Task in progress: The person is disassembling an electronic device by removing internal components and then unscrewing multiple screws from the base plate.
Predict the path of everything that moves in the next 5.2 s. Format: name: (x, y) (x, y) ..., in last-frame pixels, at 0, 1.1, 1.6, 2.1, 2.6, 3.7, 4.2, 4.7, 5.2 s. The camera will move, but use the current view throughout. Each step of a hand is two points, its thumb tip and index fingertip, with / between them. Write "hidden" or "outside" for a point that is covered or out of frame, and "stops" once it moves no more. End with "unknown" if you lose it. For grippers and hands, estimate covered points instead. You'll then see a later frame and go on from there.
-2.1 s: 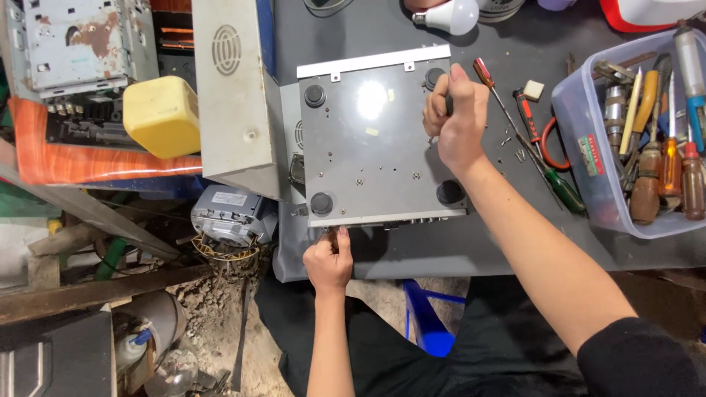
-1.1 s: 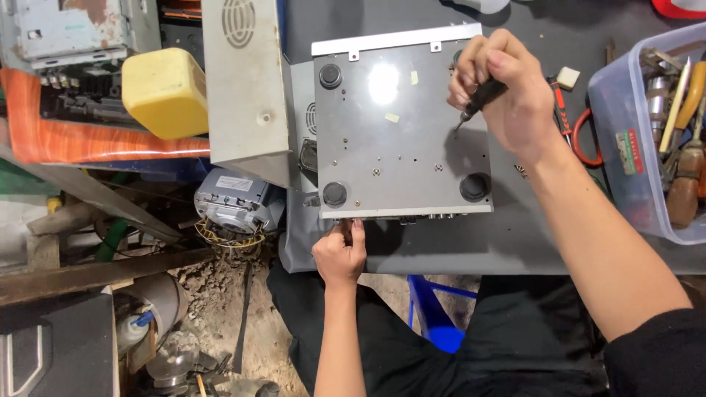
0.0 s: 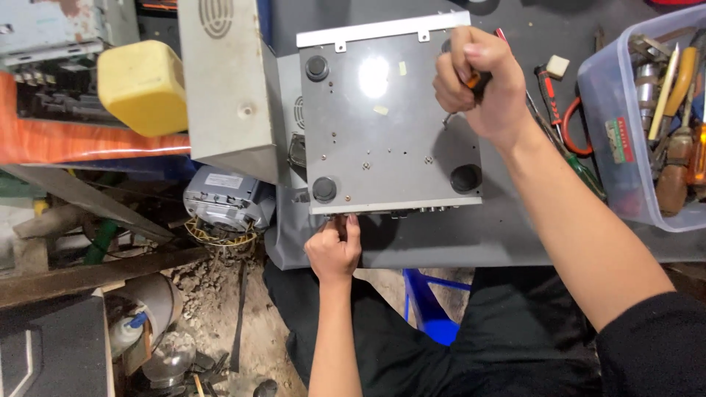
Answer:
black and orange screwdriver: (469, 88) (357, 165) (351, 179) (332, 192) (324, 200) (324, 188) (323, 204) (326, 193) (327, 201)
left hand: (350, 219)/(343, 233) (351, 217)/(347, 236) (355, 214)/(346, 236) (340, 226)/(347, 243) (339, 202)/(336, 186) (328, 199)/(325, 178) (334, 208)/(325, 192) (336, 202)/(336, 182) (339, 207)/(331, 191)
right hand: (464, 54)/(471, 74) (344, 131)/(362, 154) (330, 152)/(348, 180) (306, 172)/(330, 194) (309, 189)/(301, 191) (311, 201)/(315, 192) (320, 223)/(309, 210) (326, 210)/(313, 199) (336, 219)/(309, 208)

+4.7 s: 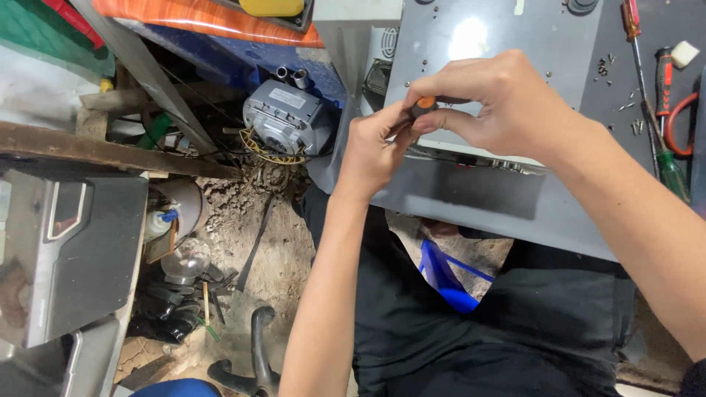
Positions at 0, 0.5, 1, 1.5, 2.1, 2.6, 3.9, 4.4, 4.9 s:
black and orange screwdriver: (419, 108) (418, 116) (411, 116) (413, 124) (421, 124) (423, 126) (413, 133) (433, 115) (427, 117)
left hand: (420, 124)/(428, 103) (423, 130)/(420, 111) (419, 132)/(423, 115) (410, 135)/(415, 130) (415, 132)/(422, 112) (423, 135)/(421, 120) (406, 141)/(416, 128) (437, 125)/(432, 109) (419, 159)/(376, 114)
right hand: (418, 121)/(412, 104) (427, 132)/(403, 114) (412, 123)/(417, 113) (422, 128)/(416, 121) (422, 131)/(419, 123) (424, 141)/(413, 129) (412, 139)/(402, 129) (428, 81)/(434, 120) (413, 80)/(445, 127)

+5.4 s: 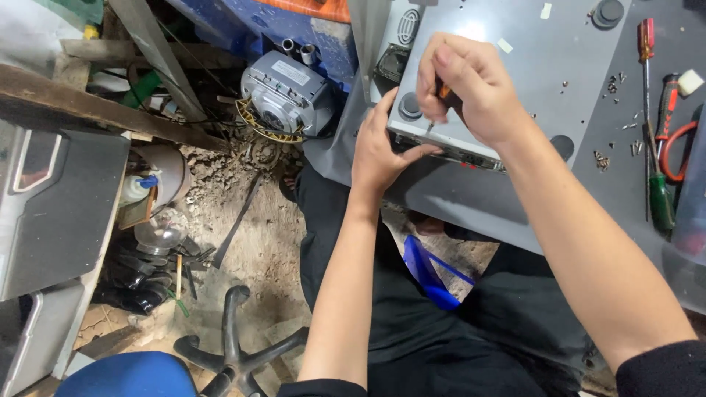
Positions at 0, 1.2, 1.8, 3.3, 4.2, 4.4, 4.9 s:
black and orange screwdriver: (443, 97) (438, 94) (445, 94) (448, 98) (461, 82) (456, 88) (450, 86)
right hand: (435, 52)/(431, 87) (407, 53)/(441, 109) (434, 40)/(463, 94) (454, 59)/(443, 113) (454, 36)/(464, 95) (461, 38)/(451, 79) (453, 44)/(437, 94)

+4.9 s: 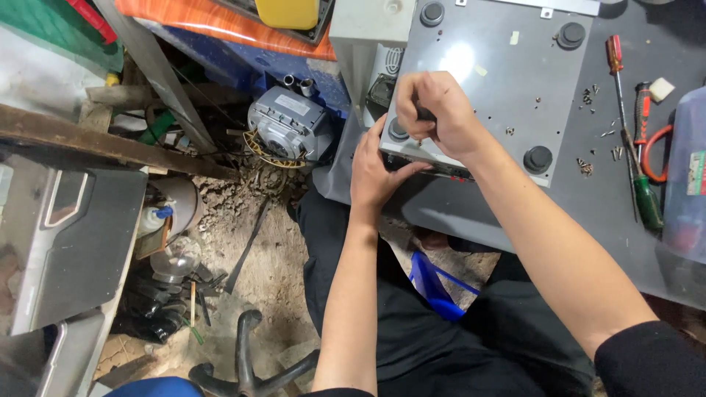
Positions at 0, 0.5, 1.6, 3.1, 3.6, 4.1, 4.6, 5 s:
black and orange screwdriver: (424, 114) (438, 114) (422, 107) (450, 120) (434, 108) (437, 114) (448, 112) (441, 108)
right hand: (420, 81)/(415, 121) (424, 77)/(428, 100) (424, 77)/(413, 101) (469, 83)/(447, 120) (440, 74)/(434, 98) (424, 93)/(433, 126) (434, 84)/(454, 125) (468, 66)/(434, 104)

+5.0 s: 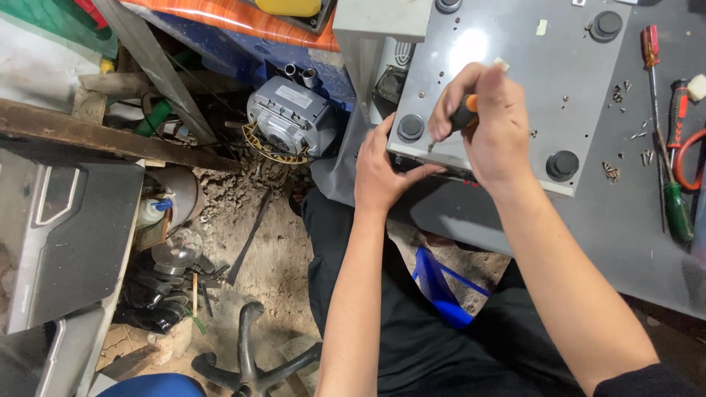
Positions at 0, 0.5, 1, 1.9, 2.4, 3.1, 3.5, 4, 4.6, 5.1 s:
black and orange screwdriver: (460, 116) (467, 109) (471, 118) (476, 103) (464, 119) (449, 125) (459, 113) (462, 109) (446, 117) (441, 121)
right hand: (496, 69)/(451, 109) (497, 60)/(464, 125) (488, 75)/(464, 121) (483, 56)/(481, 83) (463, 81)/(465, 112) (446, 104)/(435, 124) (466, 74)/(462, 99) (485, 72)/(463, 99) (463, 74)/(437, 119) (427, 85)/(425, 121)

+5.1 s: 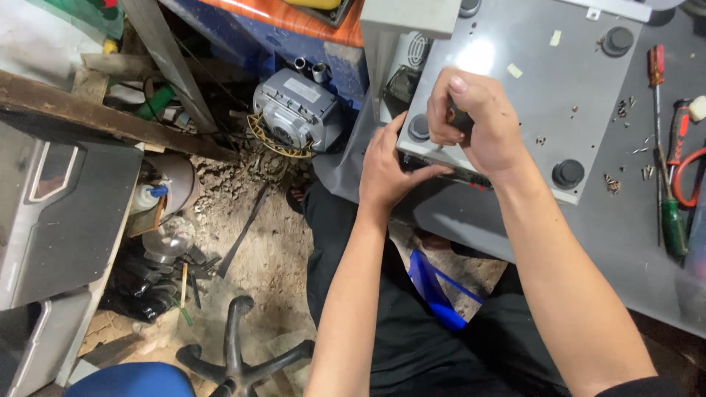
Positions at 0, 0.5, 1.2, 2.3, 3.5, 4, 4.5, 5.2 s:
black and orange screwdriver: (459, 119) (478, 121) (475, 108) (481, 126) (456, 121) (447, 131) (459, 117) (462, 114)
right hand: (449, 82)/(442, 119) (466, 93)/(487, 125) (470, 62)/(479, 116) (475, 90)/(491, 130) (486, 76)/(463, 104) (446, 107)/(449, 119) (448, 87)/(446, 100) (487, 82)/(453, 104)

